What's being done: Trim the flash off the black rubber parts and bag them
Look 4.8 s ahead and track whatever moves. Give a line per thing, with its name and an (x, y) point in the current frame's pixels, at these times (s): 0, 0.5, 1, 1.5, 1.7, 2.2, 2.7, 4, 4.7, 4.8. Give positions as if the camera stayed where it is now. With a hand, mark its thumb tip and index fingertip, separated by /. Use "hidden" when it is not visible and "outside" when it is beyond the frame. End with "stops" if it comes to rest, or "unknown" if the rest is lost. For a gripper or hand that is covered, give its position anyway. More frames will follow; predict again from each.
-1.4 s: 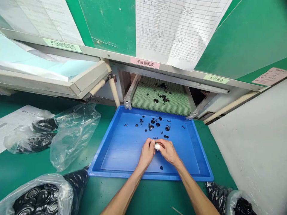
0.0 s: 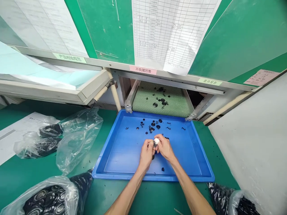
handful of black rubber discs: (153, 150) (140, 146) (148, 148) (153, 148) (152, 147) (149, 147) (152, 148) (147, 147) (152, 149) (152, 149)
left hand: (153, 140)/(154, 142) (139, 137)/(140, 138) (148, 138)/(150, 141) (154, 141)/(155, 145) (154, 140)/(155, 142) (151, 138)/(151, 139) (153, 138)/(155, 144) (148, 137)/(147, 139) (154, 140)/(156, 144) (153, 139)/(155, 143)
right hand: (160, 140)/(154, 138) (157, 107)/(153, 105) (156, 141)/(151, 141) (157, 146)/(154, 146) (159, 140)/(155, 141) (161, 123)/(158, 120) (158, 142)/(154, 140) (160, 128)/(156, 127) (156, 143)/(154, 141) (155, 142)/(153, 141)

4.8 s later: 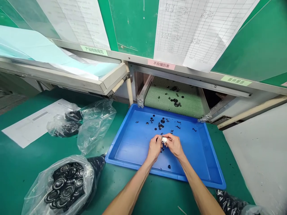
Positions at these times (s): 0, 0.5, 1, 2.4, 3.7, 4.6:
handful of black rubber discs: (160, 145) (156, 140) (156, 144) (153, 142) (159, 142) (162, 143)
left hand: (162, 136)/(164, 140) (157, 134)/(158, 134) (158, 133)/(158, 133) (152, 131)/(154, 134) (162, 137)/(161, 135) (167, 137)/(167, 141)
right hand: (164, 138)/(161, 137) (166, 128)/(161, 126) (165, 124)/(163, 121) (165, 129)/(163, 129) (167, 133)/(163, 130) (170, 140)/(165, 139)

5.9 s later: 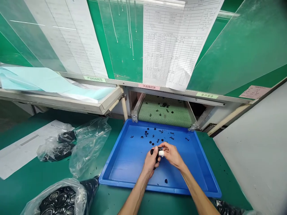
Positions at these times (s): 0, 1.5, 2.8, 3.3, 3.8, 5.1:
large clear bag of black rubber discs: (58, 199) (58, 199) (57, 209) (78, 171) stops
handful of black rubber discs: (156, 157) outside hidden hidden hidden hidden
left hand: (158, 147)/(159, 150) outside/(66, 196) outside unknown
right hand: (163, 151)/(159, 149) (149, 168)/(145, 163) (99, 157)/(91, 156) (173, 111)/(169, 108) (168, 103)/(166, 104) (174, 109)/(172, 109)

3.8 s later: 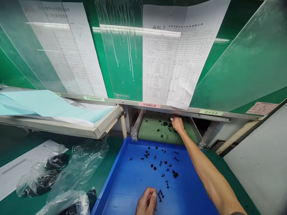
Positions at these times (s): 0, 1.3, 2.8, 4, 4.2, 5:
left hand: (156, 190)/(158, 197) (159, 177)/(157, 181) (154, 172)/(157, 180) (154, 175)/(155, 172) (154, 172)/(157, 170) (157, 174)/(160, 184)
right hand: (170, 119)/(168, 119) (177, 125)/(175, 124) (161, 178)/(153, 178) (174, 128)/(173, 128) (174, 135)/(171, 136) (163, 170)/(157, 171)

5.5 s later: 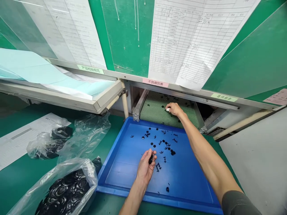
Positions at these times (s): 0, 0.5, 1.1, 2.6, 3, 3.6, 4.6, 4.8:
thin white-handled trimming knife: hidden hidden hidden outside (215, 197) (183, 176) (183, 177) (184, 179)
small bunch of black rubber discs: (151, 159) (158, 161) (155, 180) hidden hidden hidden hidden hidden
small black rubber cap: hidden hidden hidden (176, 150) (184, 164) (169, 164) (165, 165) (166, 166)
left hand: (152, 150)/(152, 151) (156, 152)/(162, 154) (155, 172)/(156, 181) (179, 154)/(179, 151) (188, 168)/(187, 163) (172, 168)/(169, 161) (168, 168)/(167, 164) (169, 169)/(169, 166)
right hand: (171, 110)/(165, 109) (166, 148)/(162, 146) (160, 174)/(155, 172) outside (211, 191)/(201, 176) (181, 172)/(173, 166) (176, 173)/(169, 169) (176, 174)/(168, 169)

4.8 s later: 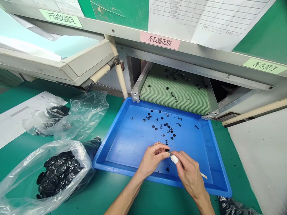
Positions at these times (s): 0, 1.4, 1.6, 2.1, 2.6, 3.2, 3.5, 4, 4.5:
thin white-handled trimming knife: (186, 164) (184, 151) (180, 155) (184, 159) (183, 159) (182, 159) (183, 159) (179, 152) (180, 146)
small black rubber cap with flash: hidden (171, 138) (166, 144) (166, 142) (164, 143) (165, 144) (165, 144) (160, 141) hidden
left hand: (170, 154)/(170, 150) (165, 142)/(166, 142) (166, 144)/(168, 143) (165, 144)/(166, 140) (165, 145)/(166, 141) (165, 146)/(166, 142) (165, 146)/(166, 143) (162, 141)/(162, 139) (163, 142)/(163, 139)
right hand: (177, 158)/(169, 153) (175, 142)/(170, 138) (172, 148)/(164, 142) (174, 152)/(167, 146) (173, 150)/(167, 146) (173, 152)/(167, 147) (173, 152)/(167, 147) (176, 145)/(171, 145) (171, 142)/(167, 140)

